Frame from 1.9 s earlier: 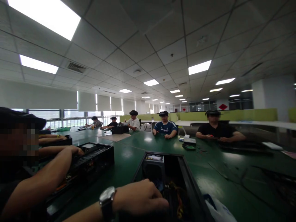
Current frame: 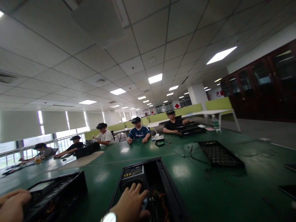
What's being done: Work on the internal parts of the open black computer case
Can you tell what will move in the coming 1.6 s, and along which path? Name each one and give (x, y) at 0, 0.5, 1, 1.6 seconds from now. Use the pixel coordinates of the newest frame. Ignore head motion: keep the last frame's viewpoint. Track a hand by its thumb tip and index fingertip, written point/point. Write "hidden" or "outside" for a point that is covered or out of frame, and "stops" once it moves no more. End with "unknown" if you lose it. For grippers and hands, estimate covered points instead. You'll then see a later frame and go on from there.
open black computer case with blue-centered fan: (146, 194) (143, 202) (98, 195) (95, 192)

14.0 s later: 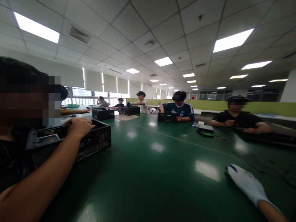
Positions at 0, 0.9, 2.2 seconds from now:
left hand: (159, 183)/(174, 184) (120, 137)/(124, 136) (94, 145)/(96, 148)

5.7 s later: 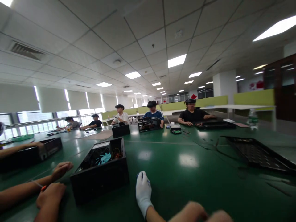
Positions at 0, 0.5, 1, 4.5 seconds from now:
open black computer case with vented drive cage: (149, 125) (149, 125) (149, 125) (124, 177)

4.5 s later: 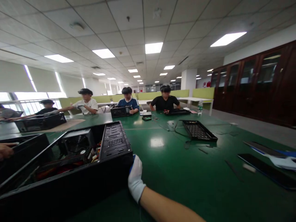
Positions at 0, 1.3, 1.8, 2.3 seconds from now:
open black computer case with vented drive cage: (72, 170) (35, 152) stops
open black computer case with gray power supply: (120, 112) (120, 112) (129, 127) (144, 144)
right hand: (136, 156)/(132, 158) (120, 136)/(119, 139) (130, 127)/(132, 122) (159, 156)/(156, 159)

